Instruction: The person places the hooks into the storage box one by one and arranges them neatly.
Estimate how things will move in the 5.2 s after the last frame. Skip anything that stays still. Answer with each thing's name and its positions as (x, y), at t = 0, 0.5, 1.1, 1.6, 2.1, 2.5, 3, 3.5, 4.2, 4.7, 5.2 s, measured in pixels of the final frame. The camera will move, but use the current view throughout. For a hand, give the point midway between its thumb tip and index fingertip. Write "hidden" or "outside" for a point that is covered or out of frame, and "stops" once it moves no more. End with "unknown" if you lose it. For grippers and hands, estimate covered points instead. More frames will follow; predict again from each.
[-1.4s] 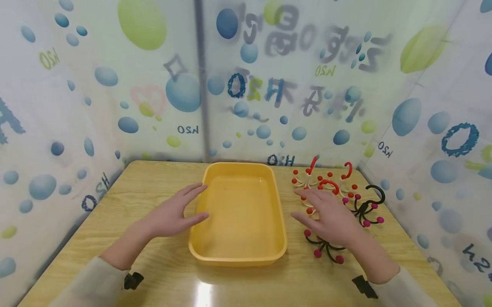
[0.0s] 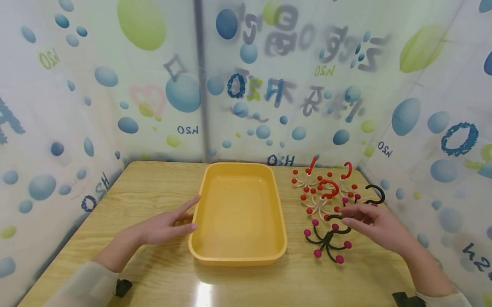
black hook with pink ball tips: (328, 238) (328, 238) (328, 240) (327, 234) (315, 208) (293, 193) (258, 181) (239, 177) (229, 181) stops
right hand: (338, 216) (342, 225) (341, 228) (339, 219) (328, 193) (305, 176) (266, 165) (244, 162) (231, 165) stops

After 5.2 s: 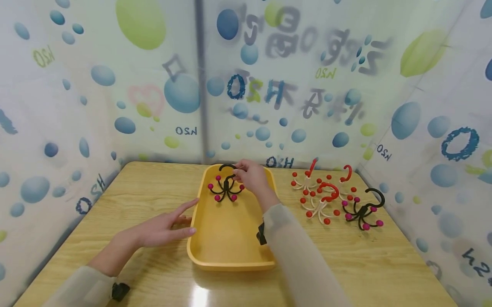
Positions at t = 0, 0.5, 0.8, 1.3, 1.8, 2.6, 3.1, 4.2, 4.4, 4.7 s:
right hand: (229, 170) (228, 170) (229, 170) (244, 165) (271, 182) (329, 186) (331, 186) (330, 190) stops

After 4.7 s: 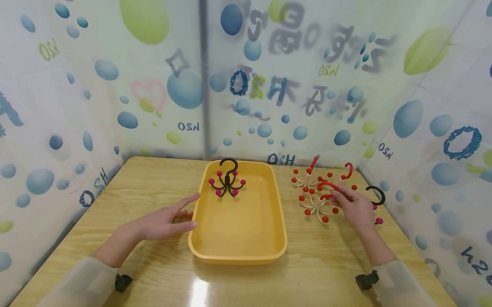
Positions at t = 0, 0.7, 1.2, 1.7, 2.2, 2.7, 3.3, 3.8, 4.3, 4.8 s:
cream and red hook: (319, 203) (305, 191) (278, 181) (259, 180) (254, 182) stops
right hand: (330, 188) (319, 176) (292, 164) (269, 164) (262, 166) stops

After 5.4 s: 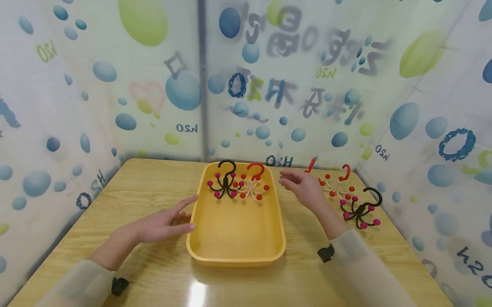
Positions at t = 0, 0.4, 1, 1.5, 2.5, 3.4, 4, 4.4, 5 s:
black hook with pink ball tips: (361, 210) (361, 210) (361, 210) (361, 210) (361, 209) (361, 212) (335, 206) (316, 199) (282, 195)
right hand: (275, 177) (296, 191) (338, 200) (376, 195) (374, 194) (375, 194) (348, 187) (328, 178) (291, 176)

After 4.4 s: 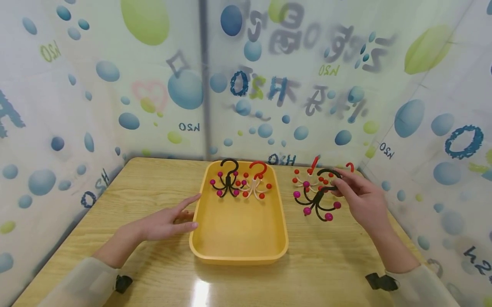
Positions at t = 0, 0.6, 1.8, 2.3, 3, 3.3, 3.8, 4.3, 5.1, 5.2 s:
black hook with pink ball tips: (318, 198) (284, 194) (231, 205) (229, 203) stops
right hand: (331, 176) (293, 175) (236, 189) (233, 187) (228, 186) (227, 186) (231, 187) (261, 188) (328, 194) (335, 190)

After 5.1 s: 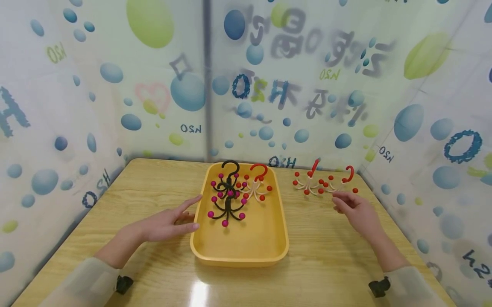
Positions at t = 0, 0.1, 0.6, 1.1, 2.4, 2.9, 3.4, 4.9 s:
cream and red hook: (341, 187) (341, 187) (341, 187) (341, 187) (347, 192) (337, 195) (311, 195) (258, 205)
right hand: (328, 196) (336, 193) (349, 174) (346, 170) (357, 175) (351, 178) (325, 179) (263, 188)

